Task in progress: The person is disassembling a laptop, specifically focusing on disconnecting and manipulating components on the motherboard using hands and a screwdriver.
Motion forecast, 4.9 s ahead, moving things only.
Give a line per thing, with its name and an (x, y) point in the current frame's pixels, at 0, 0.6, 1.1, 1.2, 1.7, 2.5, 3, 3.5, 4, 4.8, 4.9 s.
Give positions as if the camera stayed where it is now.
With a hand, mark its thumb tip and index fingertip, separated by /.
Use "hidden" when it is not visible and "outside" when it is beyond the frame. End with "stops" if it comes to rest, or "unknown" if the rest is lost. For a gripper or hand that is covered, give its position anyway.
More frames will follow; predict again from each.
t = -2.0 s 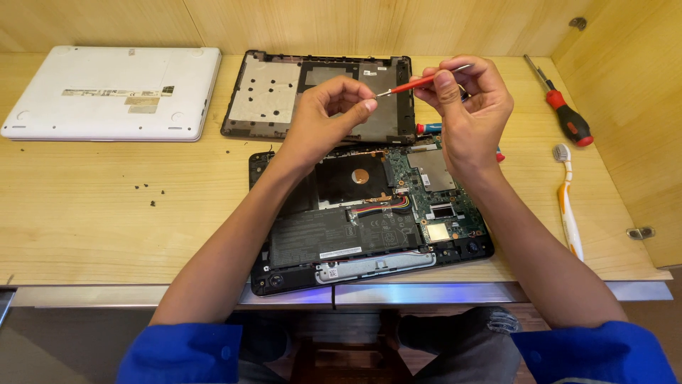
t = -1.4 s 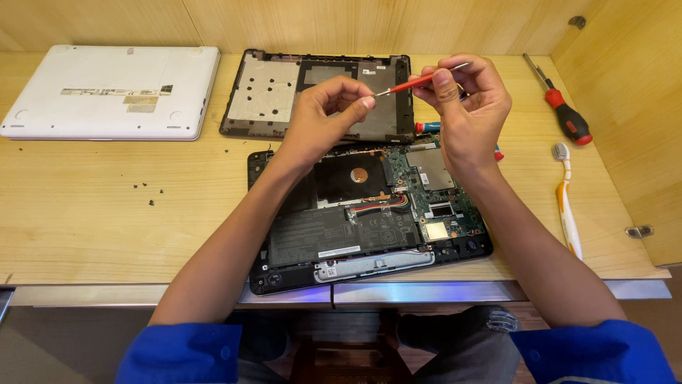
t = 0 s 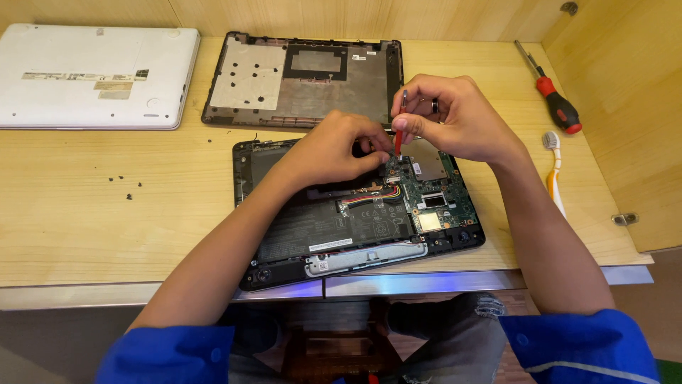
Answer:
thin red precision screwdriver: (400, 130) (397, 138) (397, 136) (397, 136) (396, 137) (415, 88) (421, 82) (417, 82) (418, 85) (422, 78) (415, 87)
left hand: (382, 160)/(387, 152) (384, 164)/(388, 156) (384, 161)/(389, 160) (385, 160)/(390, 161) (380, 149)/(382, 150) (383, 126)/(381, 125) (381, 117)/(381, 118) (380, 118)/(381, 117) (380, 115)/(381, 116) (377, 109)/(381, 108) (370, 104)/(375, 108)
right hand: (394, 123)/(394, 115) (391, 133)/(392, 127) (391, 131)/(395, 127) (391, 131)/(395, 128) (390, 133)/(393, 128) (415, 74)/(428, 71) (421, 67)/(432, 63) (419, 69)/(430, 65) (419, 71)/(427, 70) (425, 64)/(431, 66) (415, 75)/(421, 75)

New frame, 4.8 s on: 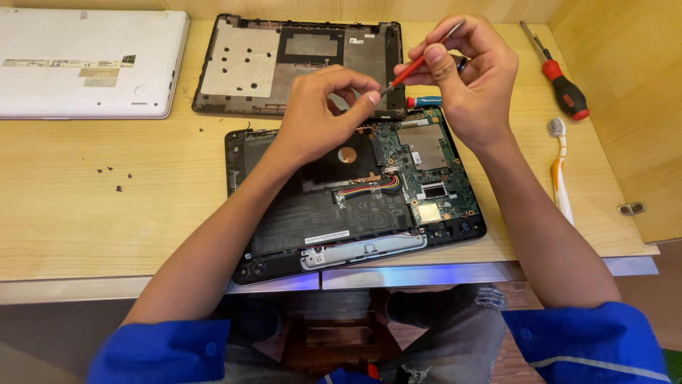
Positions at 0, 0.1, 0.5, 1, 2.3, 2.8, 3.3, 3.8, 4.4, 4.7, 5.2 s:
thin red precision screwdriver: (421, 60) (414, 70) (395, 119) (395, 121) (421, 65) (423, 64) (420, 70) (400, 124) (398, 130) stops
tiny black screw: (382, 93) (383, 110) hidden hidden (383, 98) (382, 94) (382, 93) hidden hidden hidden hidden
left hand: (374, 94)/(378, 94) (367, 89)/(372, 94) (373, 109)/(376, 115) (372, 109)/(375, 115) (386, 109)/(381, 108) (380, 101)/(381, 100) (379, 99)/(385, 97) (382, 129)/(389, 127) (382, 143)/(390, 142) (384, 144)/(388, 141) (398, 140)/(390, 140)
right hand: (425, 44)/(431, 48) (413, 57)/(420, 57) (386, 116)/(392, 107) (385, 119)/(392, 112) (420, 52)/(435, 48) (425, 48)/(440, 44) (422, 61)/(433, 54) (392, 126)/(402, 115) (390, 129)/(401, 117) (389, 133)/(401, 121) (383, 138)/(415, 122)

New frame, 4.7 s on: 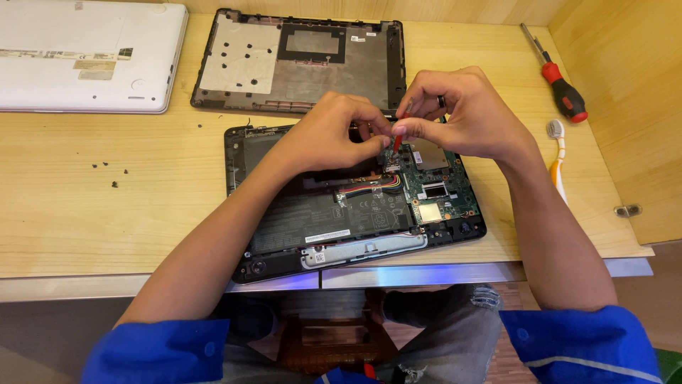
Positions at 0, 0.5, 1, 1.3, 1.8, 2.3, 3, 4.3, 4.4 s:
left hand: (387, 143)/(391, 141) (402, 139)/(393, 139) (411, 154)/(396, 136) (400, 143)/(396, 144) (400, 141)/(396, 148) (403, 145)/(400, 151) (408, 144)/(396, 146) (398, 145)/(400, 144) (416, 156)/(399, 137)
right hand: (393, 132)/(405, 120) (387, 137)/(418, 122) (401, 127)/(412, 119) (399, 133)/(401, 118) (389, 130)/(407, 121) (382, 143)/(416, 129) (396, 122)/(402, 116) (398, 118)/(404, 113) (393, 124)/(416, 118)

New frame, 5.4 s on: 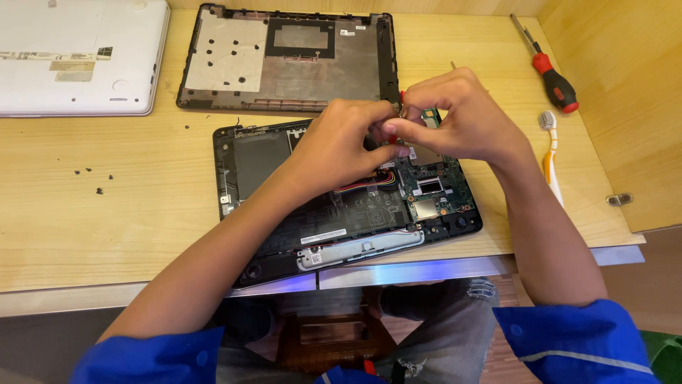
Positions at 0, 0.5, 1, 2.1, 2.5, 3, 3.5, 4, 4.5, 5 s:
thin red precision screwdriver: (395, 130) (391, 132) (393, 137) (384, 114) (396, 126) (386, 124) (393, 126) (439, 66) (449, 48) (435, 55)
tiny black screw: hidden hidden hidden hidden hidden hidden hidden (262, 99) (394, 61) (391, 65)
left hand: (406, 150)/(385, 141) (397, 151)/(390, 147) (372, 129)/(374, 126) (78, 198)/(85, 201) (89, 193)/(100, 194) (83, 194)/(100, 187) (90, 190)/(92, 186) (264, 101)/(253, 93) (394, 68)/(381, 49) (393, 68)/(383, 57)
right hand: (384, 125)/(414, 135) (389, 127)/(389, 123) (394, 121)/(390, 124) (375, 125)/(381, 118) (382, 130)/(393, 125) (374, 132)/(383, 127) (377, 128)/(389, 125) (434, 63)/(438, 60) (459, 42)/(458, 43) (449, 49)/(447, 49)

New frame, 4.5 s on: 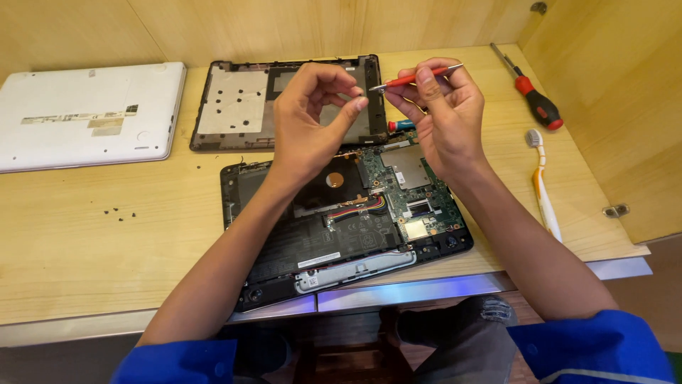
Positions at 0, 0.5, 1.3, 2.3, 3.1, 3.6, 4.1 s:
thin red precision screwdriver: (415, 78) (403, 85) (405, 88) (429, 89) (423, 98) (420, 102) hidden
left hand: (366, 99)/(351, 85) (362, 100)/(350, 92) (363, 109)/(348, 100) (383, 172)/(384, 158) (378, 176)/(380, 164) (399, 107)/(414, 75) (395, 116)/(426, 97)
right hand: (421, 73)/(422, 73) (414, 79)/(414, 79) (410, 85)/(411, 82) (424, 85)/(431, 89) (413, 99)/(423, 103) (408, 104)/(429, 112) (410, 121)/(399, 114)

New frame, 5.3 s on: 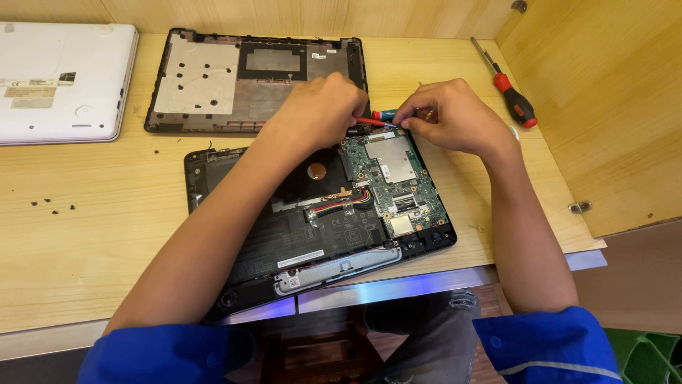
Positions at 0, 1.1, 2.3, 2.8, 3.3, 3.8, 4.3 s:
thin red precision screwdriver: (368, 122) (376, 93) (418, 75) (443, 55) (441, 54) (445, 46) (448, 52)
left hand: (349, 121)/(351, 117) (346, 85)/(358, 86) (389, 97)/(404, 55) (380, 122)/(381, 126) (369, 122)/(376, 119) (368, 122)/(374, 124) (381, 105)/(379, 106)
right hand: (404, 124)/(397, 120) (413, 129)/(401, 130) (420, 77)/(418, 76) (447, 62)/(447, 59) (446, 63)/(446, 59) (450, 59)/(449, 55) (446, 48)/(445, 52)

